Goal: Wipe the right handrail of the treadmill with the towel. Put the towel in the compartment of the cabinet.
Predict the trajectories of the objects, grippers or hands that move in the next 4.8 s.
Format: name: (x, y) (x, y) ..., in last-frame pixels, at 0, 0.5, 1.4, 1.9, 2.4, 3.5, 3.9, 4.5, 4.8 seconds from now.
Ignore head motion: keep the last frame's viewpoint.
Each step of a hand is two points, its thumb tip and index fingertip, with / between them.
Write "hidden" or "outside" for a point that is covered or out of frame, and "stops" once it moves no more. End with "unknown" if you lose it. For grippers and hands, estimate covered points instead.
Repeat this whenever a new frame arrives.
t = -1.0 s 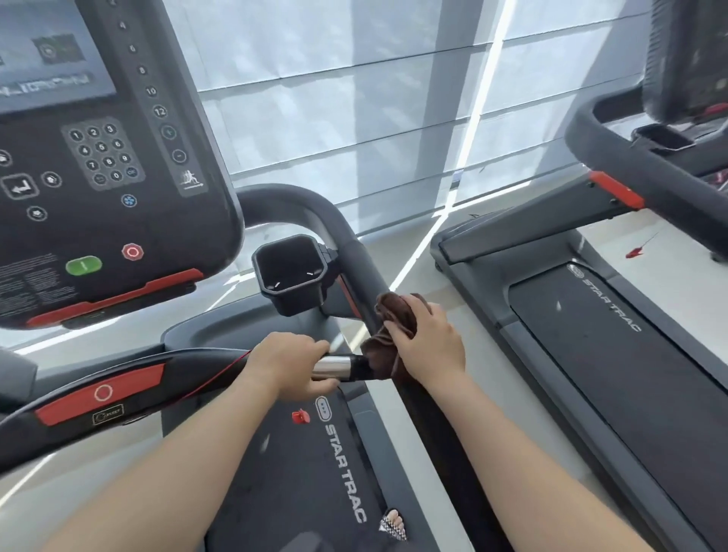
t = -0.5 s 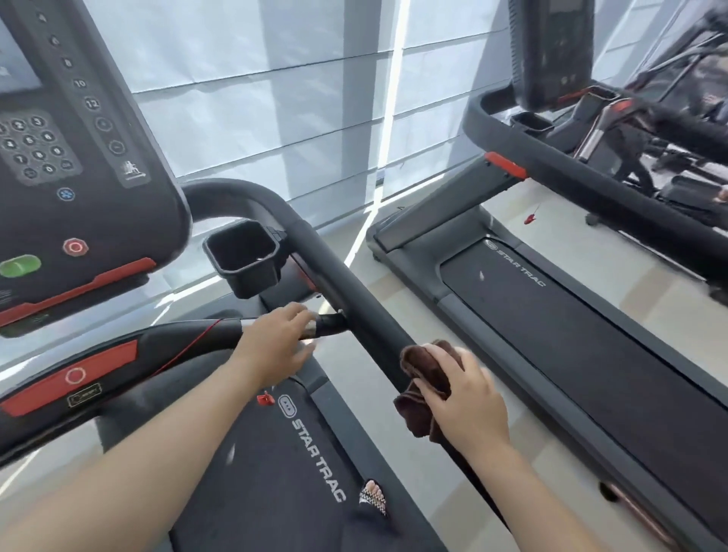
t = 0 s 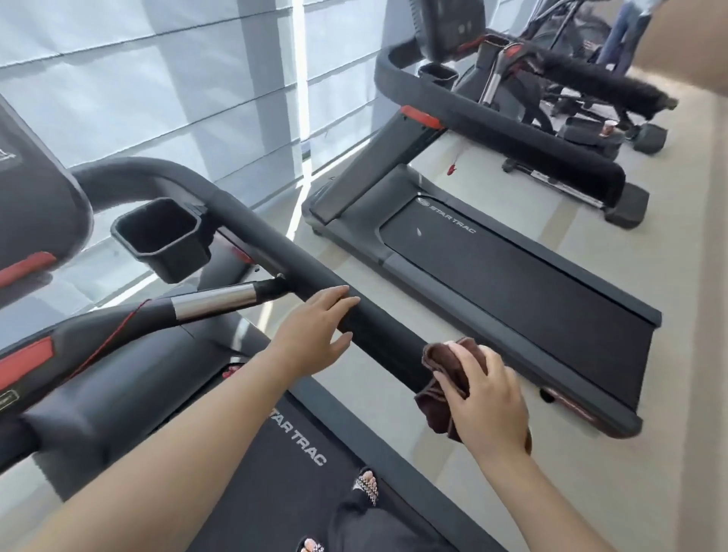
brown towel: (446, 385) (403, 337) (323, 282) (419, 360) (499, 404) outside outside hidden hidden
left hand: (352, 331)/(356, 293) (345, 304)/(351, 284) (302, 262)/(312, 253) (368, 299)/(380, 297) (459, 346)/(459, 348) outside outside unknown
right hand: (437, 380)/(451, 352) (401, 317)/(406, 299) (314, 295)/(328, 270) (419, 359)/(447, 341) (508, 392)/(537, 382) outside outside unknown

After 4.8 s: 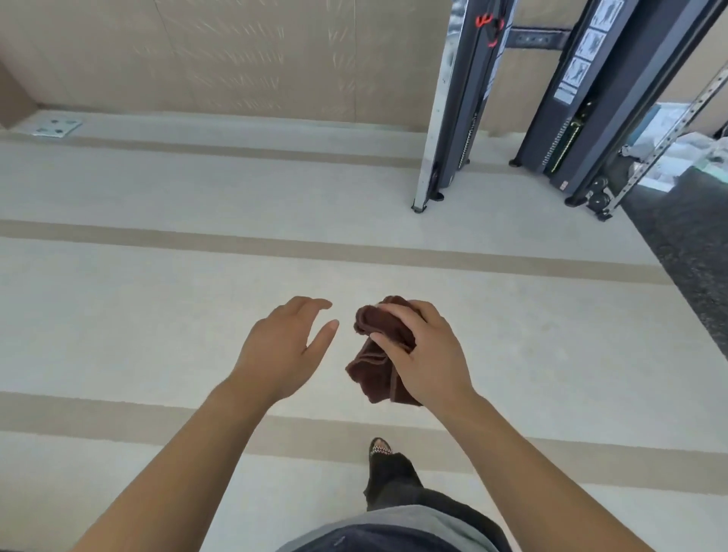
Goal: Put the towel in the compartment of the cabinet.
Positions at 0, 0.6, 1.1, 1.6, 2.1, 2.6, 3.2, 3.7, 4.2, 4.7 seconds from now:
brown towel: (383, 349) (271, 169) (247, 108) (166, 69) (90, 47) (33, 31) outside outside outside outside
left hand: (333, 321)/(330, 303) (243, 161)/(240, 159) (224, 95)/(224, 96) (147, 62)/(145, 65) (67, 42)/(67, 46) (12, 24)/(12, 28) outside outside outside outside
right hand: (377, 334)/(378, 307) (265, 162)/(264, 152) (243, 101)/(245, 94) (161, 64)/(158, 59) (85, 44)/(83, 41) (27, 28)/(25, 25) outside outside outside outside

